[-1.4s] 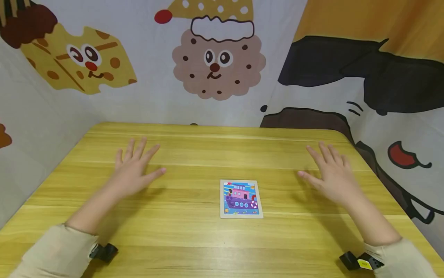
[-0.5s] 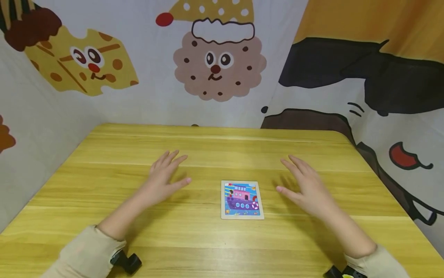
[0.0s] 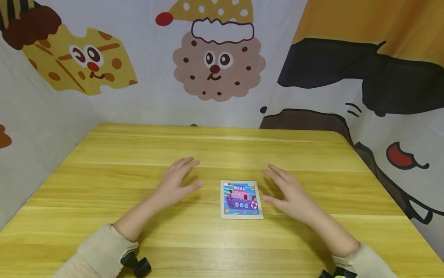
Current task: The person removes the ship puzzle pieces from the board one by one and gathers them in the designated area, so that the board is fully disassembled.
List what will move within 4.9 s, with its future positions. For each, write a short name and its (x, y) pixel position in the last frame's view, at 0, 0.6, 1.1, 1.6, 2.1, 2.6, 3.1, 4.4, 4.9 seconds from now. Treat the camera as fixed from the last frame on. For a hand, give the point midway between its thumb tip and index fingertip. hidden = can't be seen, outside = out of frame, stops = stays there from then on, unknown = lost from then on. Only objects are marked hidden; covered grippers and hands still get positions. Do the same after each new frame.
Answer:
left hand: (201, 173) (213, 181) (223, 186) (228, 188) stops
right hand: (264, 185) (256, 194) (254, 199) (253, 200) unknown

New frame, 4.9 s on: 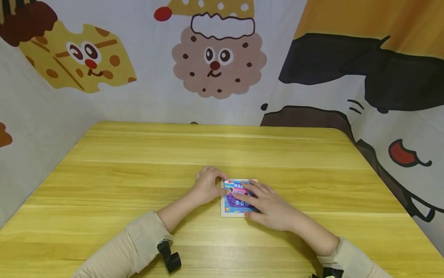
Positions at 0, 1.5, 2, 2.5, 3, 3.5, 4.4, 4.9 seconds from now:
jigsaw piece with sailor and red mark: (230, 185) (222, 176) (209, 172) (192, 171) (178, 171) (172, 171) (167, 171) (166, 171)
left hand: (230, 187) (221, 176) (208, 170) (190, 169) (176, 168) (170, 167) (164, 169) (164, 169)

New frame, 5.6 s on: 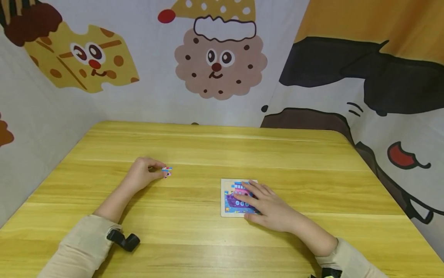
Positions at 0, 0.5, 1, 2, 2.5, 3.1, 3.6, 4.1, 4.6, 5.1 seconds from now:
left hand: (166, 171) (165, 170) (165, 166) (196, 175) (215, 182) (231, 186) (235, 188) stops

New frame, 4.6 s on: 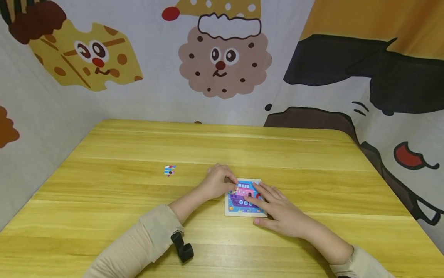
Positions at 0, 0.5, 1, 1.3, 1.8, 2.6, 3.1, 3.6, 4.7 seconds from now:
jigsaw piece with ship cabin windows: (243, 185) (244, 186) (244, 184) (243, 183) (241, 180) (234, 172) (218, 170) (204, 168) (188, 168)
left hand: (239, 188) (239, 189) (239, 189) (239, 187) (236, 182) (230, 171) (214, 168) (199, 167) (184, 168)

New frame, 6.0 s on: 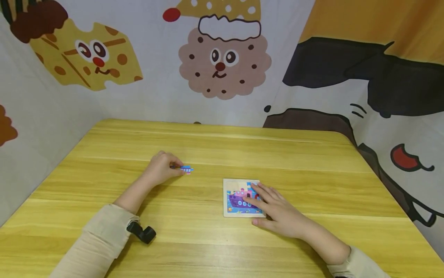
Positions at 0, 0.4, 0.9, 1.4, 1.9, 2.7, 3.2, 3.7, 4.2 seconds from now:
left hand: (184, 171) (184, 171) (185, 169) (189, 166) (199, 169) (219, 181) (235, 185) (247, 188) (251, 192)

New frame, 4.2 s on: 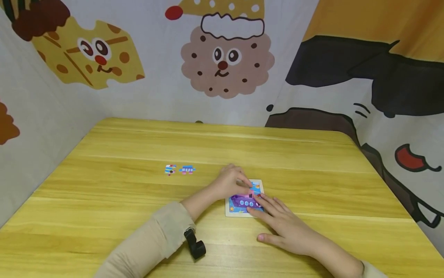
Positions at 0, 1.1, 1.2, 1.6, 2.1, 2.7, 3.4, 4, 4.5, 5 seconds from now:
jigsaw piece with blue sky and cloud: (255, 186) (255, 186) (255, 186) (256, 186) (255, 186) (254, 183) (242, 175) (221, 171) (211, 168) (207, 169)
left hand: (254, 192) (254, 192) (254, 192) (256, 187) (256, 185) (255, 182) (243, 172) (221, 168) (211, 165) (208, 166)

